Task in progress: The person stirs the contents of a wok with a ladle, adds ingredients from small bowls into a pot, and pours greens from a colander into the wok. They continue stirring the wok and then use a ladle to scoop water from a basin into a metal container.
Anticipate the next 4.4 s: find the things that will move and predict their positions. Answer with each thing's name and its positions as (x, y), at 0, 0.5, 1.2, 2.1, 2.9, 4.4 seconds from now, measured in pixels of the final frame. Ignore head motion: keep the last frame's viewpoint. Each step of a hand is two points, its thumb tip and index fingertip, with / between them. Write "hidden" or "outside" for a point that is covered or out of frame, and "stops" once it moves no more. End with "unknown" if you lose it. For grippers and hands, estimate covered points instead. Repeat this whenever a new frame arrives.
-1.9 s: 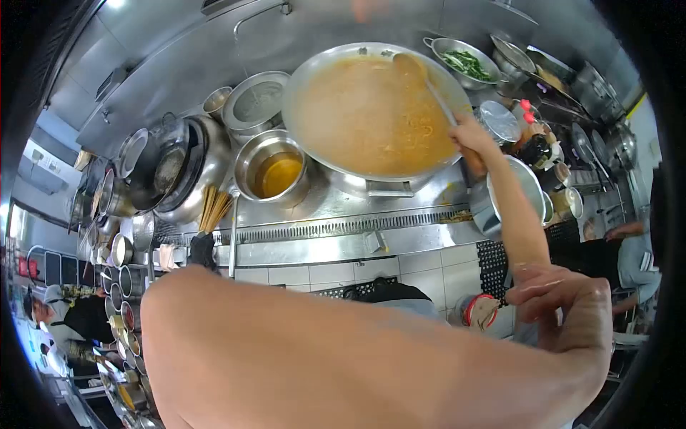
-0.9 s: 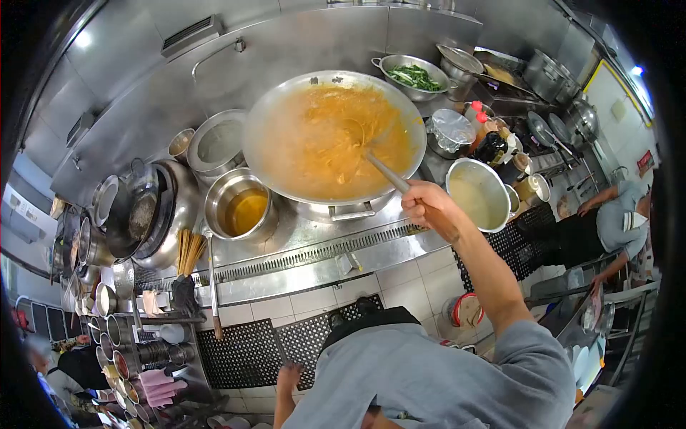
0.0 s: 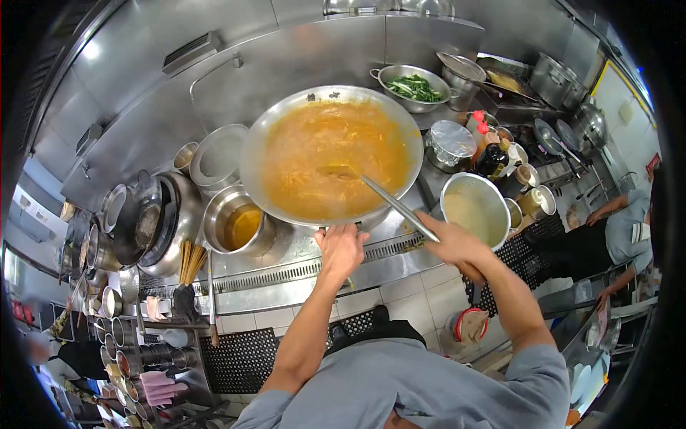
long steel ladle with wooden handle: (388, 197) (398, 174) (381, 191) (183, 332) (155, 331) (253, 270)
left hand: (363, 236)/(355, 236) (369, 235)/(359, 238) (348, 270)/(341, 259) (165, 352)/(170, 358) unknown
right hand: (427, 240)/(417, 208) (423, 242)/(423, 215) (399, 266)/(395, 251) (237, 386)/(233, 374) (186, 338)/(183, 341) (330, 364)/(316, 349)

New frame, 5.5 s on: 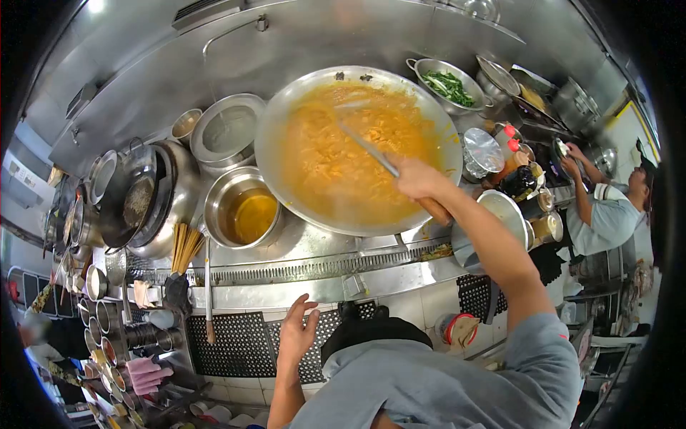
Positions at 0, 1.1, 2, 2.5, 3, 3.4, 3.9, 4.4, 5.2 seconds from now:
long steel ladle with wooden handle: (370, 148) (425, 186) (439, 188) (439, 188) (432, 199) (440, 183) (421, 173) (455, 178) (456, 176)
two-handled steel colander: (449, 87) (449, 87) (458, 82) (465, 46) (325, 72) (317, 76) (356, 76) (348, 33) (360, 30)
bunch of chopped leafy greens: (448, 88) (448, 88) (449, 89) (442, 54) (306, 82) (299, 74) (343, 106) (356, 147) (356, 147)
left hand: (317, 311)/(315, 303) (399, 255)/(393, 248) (276, 95)/(266, 94) (437, 43)/(422, 59) (280, 43)/(287, 32) (303, 21)/(310, 6) (349, 29)/(362, 18) outside outside
right hand: (401, 181)/(387, 156) (470, 236)/(462, 205) (461, 103)/(456, 102) (474, 79)/(465, 75) (471, 258)/(472, 233) (455, 263)/(448, 249) (448, 229)/(439, 224) (489, 253)/(481, 240) (490, 244)/(485, 222)

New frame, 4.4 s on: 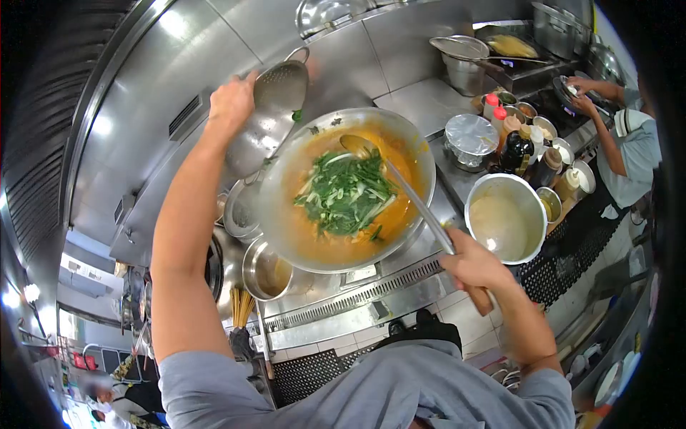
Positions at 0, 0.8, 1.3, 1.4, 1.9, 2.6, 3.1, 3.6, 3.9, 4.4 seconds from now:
long steel ladle with wooden handle: (409, 193) (413, 190) (406, 221) (394, 219) (406, 241) (378, 206) (396, 221) (373, 177) (405, 204) (364, 200)
two-handled steel colander: (266, 118) (254, 126) (153, 195) (158, 232) (205, 385) hidden hidden hidden hidden hidden
left hand: (245, 92)/(255, 73) (209, 126)/(219, 86) (118, 264)/(110, 251) (138, 305)/(131, 293) (220, 416)/(213, 412) outside (297, 372)/(301, 368) (384, 275)/(378, 276) (383, 275)/(379, 276) (378, 277)/(376, 279)
right hand: (447, 262)/(445, 248) (455, 250)/(450, 226) (456, 267)/(449, 248) (432, 263)/(430, 249) (459, 282)/(440, 254) (397, 261)/(408, 243) (442, 260)/(439, 244) (424, 203)/(418, 195) (451, 230)/(451, 221) (398, 237)/(396, 225)

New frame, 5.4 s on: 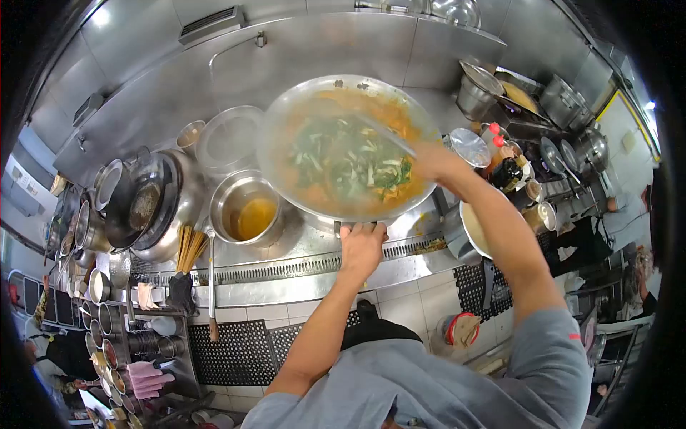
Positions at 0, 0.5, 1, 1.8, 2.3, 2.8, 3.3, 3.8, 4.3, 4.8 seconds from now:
long steel ladle with wooden handle: (384, 132) (406, 171) (393, 156) (425, 115) (383, 174) (406, 148) (427, 203) (402, 177) (377, 192) (396, 194)
left hand: (383, 235)/(381, 235) (383, 236)/(381, 235) (384, 236)/(382, 237) (383, 237)/(381, 237) (384, 239)/(381, 238) (365, 249)/(369, 236) (289, 384)/(290, 386) (293, 361)/(296, 364) (299, 373)/(303, 376) (291, 368)/(296, 371)
right hand: (425, 171)/(421, 167) (444, 205)/(442, 199) (434, 192)/(433, 185) (470, 149)/(464, 138) (412, 192)/(409, 195) (446, 206)/(437, 190) (467, 244)/(463, 228) (434, 211)/(433, 200) (438, 236)/(431, 218) (444, 232)/(441, 222)

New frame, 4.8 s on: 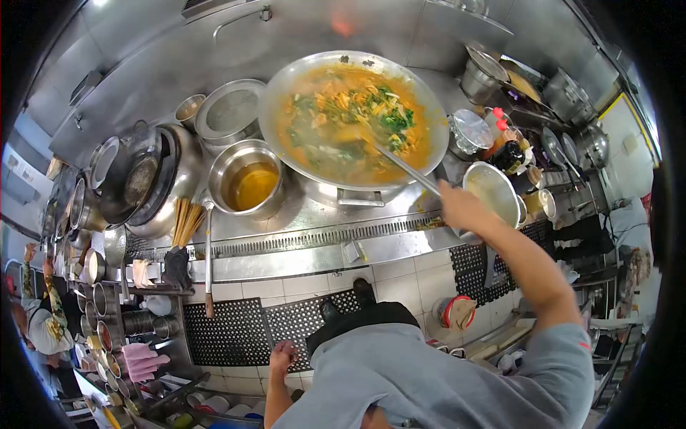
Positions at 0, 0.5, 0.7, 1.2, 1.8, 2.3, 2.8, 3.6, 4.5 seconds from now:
long steel ladle with wooden handle: (402, 164) (385, 102) (362, 140) (380, 155) (436, 107) (424, 131) (385, 160) (369, 127) (410, 159)
left hand: (289, 345)/(294, 348) (288, 349)/(292, 354) (290, 347)/(294, 352) (292, 353)/(295, 355) (309, 318)/(306, 319) (378, 209)/(373, 203) (377, 208)/(371, 206) (377, 209)/(370, 208) (378, 206)/(365, 207)
right hand: (450, 204)/(446, 194) (424, 148)/(417, 136) (409, 177)/(403, 165) (427, 198)/(425, 186) (463, 154)/(465, 147) (452, 177)/(451, 173) (396, 190)/(404, 195) (402, 169)/(403, 153) (446, 198)/(441, 184)

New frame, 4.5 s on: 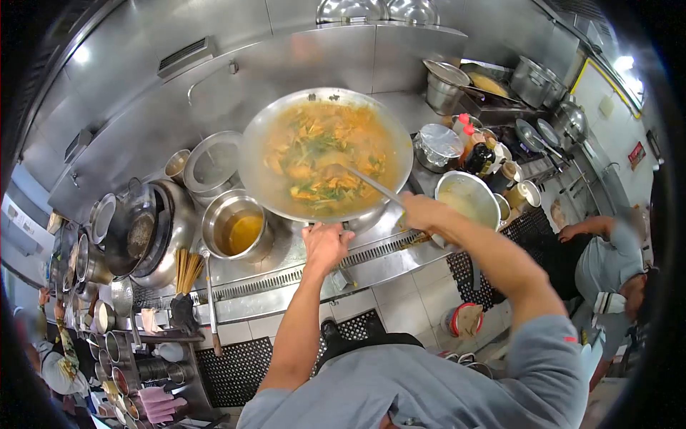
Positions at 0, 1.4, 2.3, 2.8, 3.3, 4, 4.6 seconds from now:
long steel ladle with wooden handle: (375, 186) (387, 172) (356, 175) (365, 153) (398, 185) (352, 179) (337, 165)
left hand: (351, 235)/(340, 237) (345, 235)/(337, 233) (345, 236)/(334, 237) (348, 237)/(338, 239) (355, 237)/(345, 238) (366, 233)/(356, 235) (367, 234)/(355, 236)
right hand: (414, 215)/(409, 202) (435, 187)/(442, 179) (377, 198)/(384, 197) (386, 178)/(399, 183) (427, 209)/(435, 203) (365, 202)/(362, 192) (360, 189)/(352, 171)

